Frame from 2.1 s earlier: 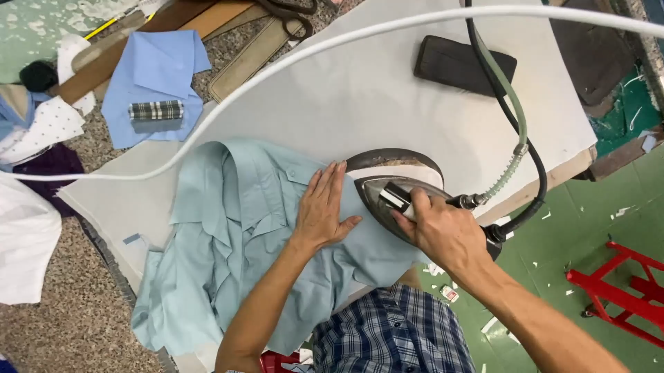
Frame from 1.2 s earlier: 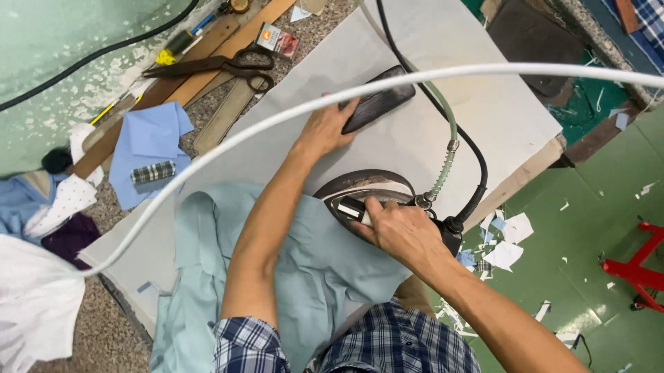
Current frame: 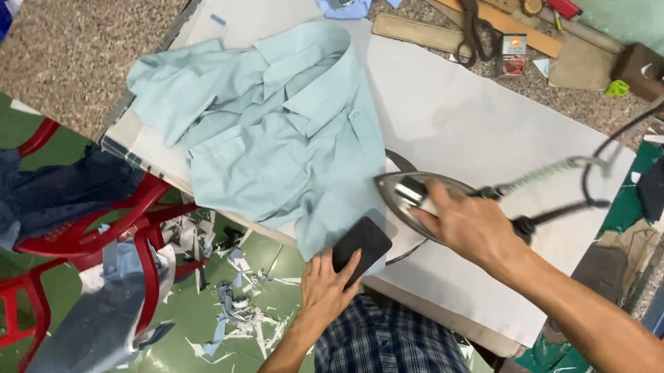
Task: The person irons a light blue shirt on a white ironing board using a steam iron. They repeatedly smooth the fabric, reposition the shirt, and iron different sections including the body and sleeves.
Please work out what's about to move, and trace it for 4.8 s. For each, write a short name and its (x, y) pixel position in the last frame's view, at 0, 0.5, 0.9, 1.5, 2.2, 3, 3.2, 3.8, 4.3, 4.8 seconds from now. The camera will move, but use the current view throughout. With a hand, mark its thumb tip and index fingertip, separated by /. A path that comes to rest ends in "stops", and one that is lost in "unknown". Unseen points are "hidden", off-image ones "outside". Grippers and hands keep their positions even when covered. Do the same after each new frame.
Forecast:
steam iron: (436, 207) (387, 186) (425, 194) (507, 294) (515, 280) (515, 280) (515, 280) (498, 276) (496, 294) (474, 274)
light blue shirt: (275, 135) (275, 135) (275, 135) (275, 135) (275, 135) (286, 126) stops
dark rectangular pressing block: (359, 250) (354, 257) (353, 257) (487, 186) (514, 182) (514, 182) (514, 182) (514, 182) (494, 166) (342, 236)
left hand: (359, 277)/(358, 250) (356, 285)/(351, 257) (355, 284)/(351, 259) (481, 211)/(493, 183) (377, 133)/(382, 125) (385, 182)/(400, 155) (388, 216)/(403, 182) (461, 264)/(476, 252) (479, 190)/(505, 168) (335, 260)/(349, 233)
right hand: (412, 211)/(430, 190) (359, 209)/(378, 185) (405, 191)/(426, 177) (494, 278)/(510, 271) (376, 273)/(396, 264) (407, 237)/(423, 229) (379, 241)/(405, 221) (489, 264)/(509, 265) (491, 274)/(502, 273) (462, 265)/(474, 239)

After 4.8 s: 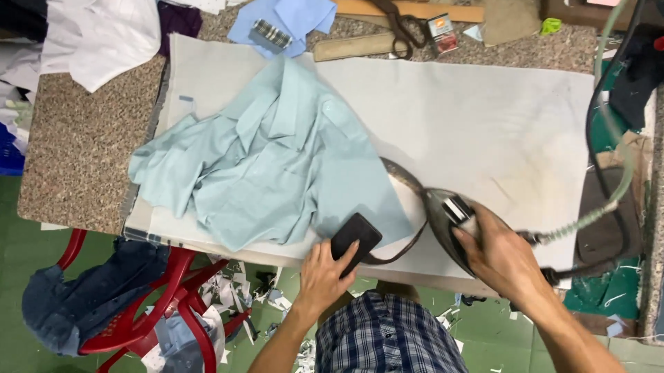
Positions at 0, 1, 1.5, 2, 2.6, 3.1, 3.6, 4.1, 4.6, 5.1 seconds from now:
steam iron: (472, 236) (405, 191) (489, 249) (522, 244) (517, 229) stops
light blue shirt: (270, 166) (270, 166) (270, 166) (270, 166) (274, 168) (226, 207) (211, 105) (260, 152) (258, 154) (255, 146)
dark rectangular pressing block: (353, 243) (348, 248) (374, 218) (505, 170) (507, 160) stops
left hand: (355, 267)/(358, 239) (350, 270)/(354, 247) (382, 240)/(387, 215) (488, 172)/(487, 150) (314, 83)/(294, 72) (77, 166)/(84, 151) (56, 204)/(47, 159) (230, 258)/(229, 240) (219, 255)/(193, 246) (373, 229)/(360, 195)
right hand: (460, 232)/(465, 205) (383, 178)/(403, 180) (471, 238)/(483, 235) (505, 228)/(521, 229) (384, 221)/(411, 206) (385, 200)/(379, 203) (439, 80)/(430, 71) (433, 173)/(423, 162) (447, 193)/(424, 158) (441, 199)/(450, 180)

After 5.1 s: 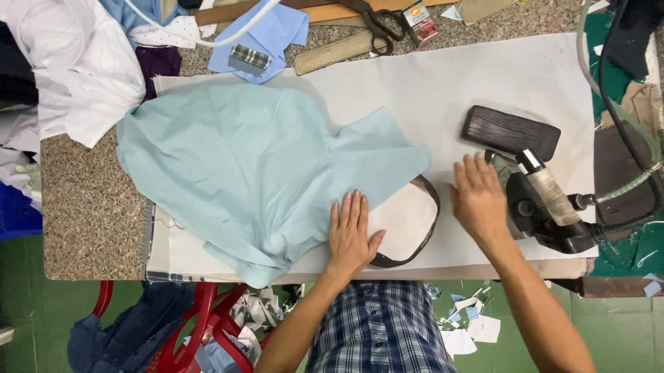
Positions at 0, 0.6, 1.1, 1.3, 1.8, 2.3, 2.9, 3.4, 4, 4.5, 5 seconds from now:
steam iron: (539, 204) (526, 205) (365, 214) (362, 207) (363, 213) (375, 216) (502, 245) (489, 221) (376, 192) (444, 192) (545, 234)
dark rectangular pressing block: (510, 133) (510, 133) (510, 133) (510, 133) (510, 133) (510, 133) (510, 133) (510, 133) (510, 133) (510, 133) (522, 125)
left hand: (386, 229)/(366, 198) (441, 274)/(442, 234) (278, 247)/(249, 218) (276, 245)/(250, 217) (272, 251)/(247, 219) (293, 264)/(264, 243) (333, 241)/(322, 225) (290, 254)/(283, 236) (384, 232)/(342, 217) (380, 233)/(342, 219) (510, 143)/(540, 116)
right hand: (450, 186)/(455, 165) (517, 189)/(531, 177) (348, 199)/(368, 192) (343, 188)/(366, 189) (345, 196)/(366, 199) (352, 203)/(373, 202) (485, 237)/(506, 224) (478, 216)/(502, 199) (348, 188)/(366, 177) (427, 183)/(444, 179) (544, 226)/(565, 219)

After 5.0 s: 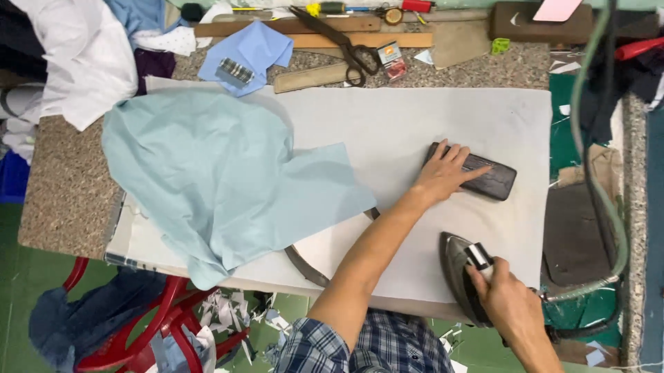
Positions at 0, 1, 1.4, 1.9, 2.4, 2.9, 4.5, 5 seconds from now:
steam iron: (479, 282) (485, 252) (489, 185) (495, 166) stops
light blue shirt: (218, 176) (218, 176) (218, 176) (217, 177) (233, 159) (227, 161) (223, 267) (300, 197)
dark rectangular pressing block: (471, 171) (515, 114) stops
oval white pressing pad with dark rim: (327, 243) (327, 243) (327, 243) (332, 244) (361, 263) (107, 250) (97, 241) (97, 241)
left hand: (462, 186)/(489, 165) (461, 208)/(470, 186) (230, 299)/(220, 289) (212, 271)/(199, 293) (256, 179)/(264, 187) (264, 228)/(263, 219) (104, 293)/(100, 282) (144, 71)/(147, 80)
right hand: (471, 272)/(495, 269) (474, 239)/(496, 238) (482, 154)/(512, 164) (361, 232)/(367, 241) (368, 270)/(409, 268) (97, 224)/(122, 202) outside/(297, 356) (504, 223)/(516, 222)

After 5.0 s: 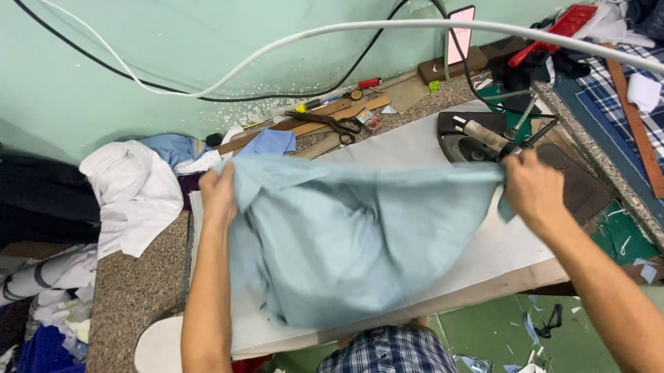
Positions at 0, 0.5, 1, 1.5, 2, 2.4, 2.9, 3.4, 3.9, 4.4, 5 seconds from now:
steam iron: (477, 145) (477, 145) (477, 145) (477, 145) (477, 145) (477, 145) (477, 145) (479, 152) (518, 208) (525, 208) (533, 197)
light blue shirt: (348, 233) (354, 82) (326, 180) (336, 209) stops
dark rectangular pressing block: (470, 122) (470, 122) (470, 122) (470, 122) (470, 122) (470, 122) (470, 122) (470, 122) (475, 124) (435, 208) (471, 243)
left hand: (227, 165)/(228, 172) (156, 126)/(160, 141) (233, 255)/(236, 252) (246, 298)/(246, 296) (307, 273)/(299, 262) (341, 244)/(330, 226) (323, 296)/(310, 279) (336, 260)/(323, 244) (473, 137)/(478, 112) (452, 215)/(437, 197) outside/(415, 362)
right hand: (507, 170)/(514, 167) (572, 94)/(570, 62) (477, 210)/(456, 193) (471, 257)/(457, 244) (445, 233)/(439, 215) (421, 215)/(425, 196) (423, 258)/(425, 239) (484, 142)/(486, 126) (511, 189)/(523, 180) (574, 232)/(549, 192) (515, 192)/(534, 186)

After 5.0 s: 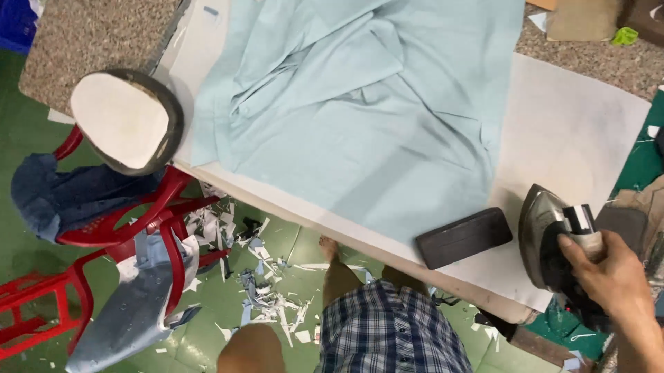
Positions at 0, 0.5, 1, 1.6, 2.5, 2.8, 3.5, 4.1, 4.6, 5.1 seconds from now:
steam iron: (565, 249) (379, 222) (343, 224) (318, 214) (248, 196) (243, 199) (244, 193) (254, 197) (370, 243) (349, 235)
oval white pressing pad with dark rim: (126, 120) (126, 120) (126, 120) (127, 120) (106, 103) stops
left hand: outside/(312, 371) (206, 286)/(215, 254) (230, 180)/(218, 155) (166, 156)/(138, 139) (217, 176)/(211, 151) (212, 175)/(206, 150) (215, 176)/(209, 151) (224, 190)/(220, 162) (238, 184)/(238, 160) (236, 188)/(228, 156)
right hand: (564, 240)/(585, 248) (356, 221)/(379, 198) (311, 228)/(333, 218) (278, 216)/(302, 210) (219, 175)/(239, 184) (214, 178)/(234, 188) (215, 175)/(236, 184) (213, 182)/(232, 184) (338, 248)/(360, 242) (311, 239)/(329, 230)

